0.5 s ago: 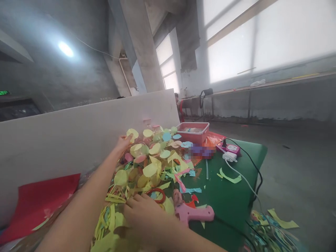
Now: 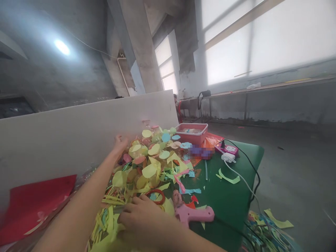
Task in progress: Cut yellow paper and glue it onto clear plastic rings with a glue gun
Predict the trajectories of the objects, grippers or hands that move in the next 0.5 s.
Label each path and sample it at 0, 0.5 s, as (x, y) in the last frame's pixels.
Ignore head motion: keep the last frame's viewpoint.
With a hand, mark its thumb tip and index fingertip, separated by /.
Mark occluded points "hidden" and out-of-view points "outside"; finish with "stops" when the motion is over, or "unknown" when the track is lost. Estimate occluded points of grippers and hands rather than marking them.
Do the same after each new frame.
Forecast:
right hand: (114, 239)/(125, 227) (119, 223)/(104, 225)

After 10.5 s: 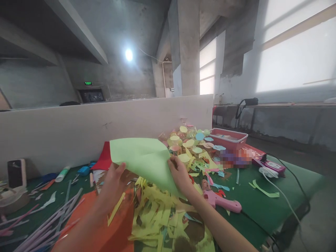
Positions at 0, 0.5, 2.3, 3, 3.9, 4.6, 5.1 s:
light green paper sheet: (146, 161) (141, 158) (159, 170) (168, 162) (152, 178) (150, 168) (151, 166)
right hand: (169, 160)/(169, 165) (165, 162)/(164, 160) (170, 157)/(171, 165) (181, 152)/(181, 160) (165, 166)/(166, 171) (166, 164)/(167, 168) (168, 162)/(172, 168)

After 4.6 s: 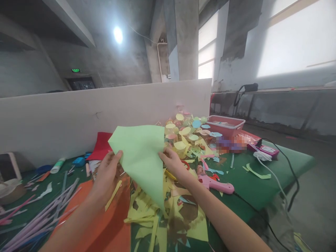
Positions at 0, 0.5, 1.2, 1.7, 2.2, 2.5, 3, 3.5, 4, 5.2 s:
light green paper sheet: (143, 157) (144, 155) (144, 153) (144, 156) (144, 156) (144, 156) (144, 154) (142, 152) (146, 153) (152, 152)
left hand: (124, 152)/(124, 151) (125, 154)/(126, 153) (124, 153)/(124, 153) (122, 151)/(120, 150) (117, 151)/(119, 153) (117, 152)/(119, 153) (116, 151)/(117, 153) (147, 165)/(144, 157) (150, 169)/(146, 162) (156, 174)/(150, 165)
right hand: (159, 152)/(161, 156) (161, 151)/(166, 156) (162, 150)/(162, 156) (161, 149)/(164, 155) (161, 151)/(165, 156) (161, 150)/(163, 155) (162, 149)/(166, 155) (162, 148)/(163, 155) (164, 146)/(164, 152) (168, 144)/(167, 147)

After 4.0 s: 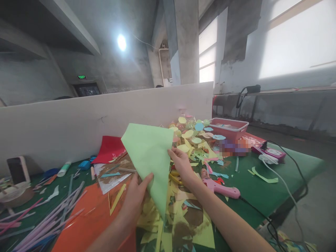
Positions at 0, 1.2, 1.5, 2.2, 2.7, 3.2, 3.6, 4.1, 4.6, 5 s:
light green paper sheet: (151, 156) (156, 155) (156, 155) (159, 151) (164, 147) (164, 145) (164, 144) (165, 144) stops
left hand: (155, 172)/(150, 165) (161, 177)/(154, 168) (167, 185)/(159, 178) (168, 182)/(164, 185) (167, 181)/(164, 186) (167, 181)/(163, 185) (168, 181)/(164, 186) (167, 181)/(164, 184) (171, 189)/(172, 184) (169, 186)/(170, 182)
right hand: (168, 149)/(168, 155) (172, 147)/(171, 150) (172, 146)/(173, 151) (175, 144)/(174, 148) (177, 144)/(176, 146) (177, 143)/(176, 146) (177, 143)/(176, 145) (178, 143)/(177, 145) (180, 142)/(179, 143) (180, 141)/(179, 143)

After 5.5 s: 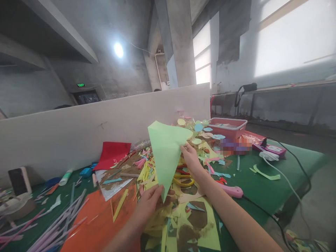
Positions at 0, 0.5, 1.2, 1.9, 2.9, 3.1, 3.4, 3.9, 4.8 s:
light green paper sheet: (167, 151) (163, 155) (156, 159) (130, 146) (124, 156) (123, 157) (98, 153) (102, 154) (117, 159)
left hand: (167, 185)/(169, 192) (169, 185)/(166, 177) (158, 178)/(161, 177) (137, 165)/(141, 160) unknown
right hand: (179, 144)/(178, 146) (175, 146)/(175, 149) (169, 152)/(168, 153) (158, 168)/(157, 166) (143, 181)/(148, 194) (143, 180)/(155, 193) (155, 167)/(160, 178) (155, 166)/(157, 179) (148, 174)/(155, 189)

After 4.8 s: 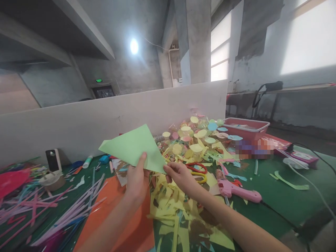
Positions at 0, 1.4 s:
left hand: (145, 153)/(145, 149) (168, 163)/(167, 172)

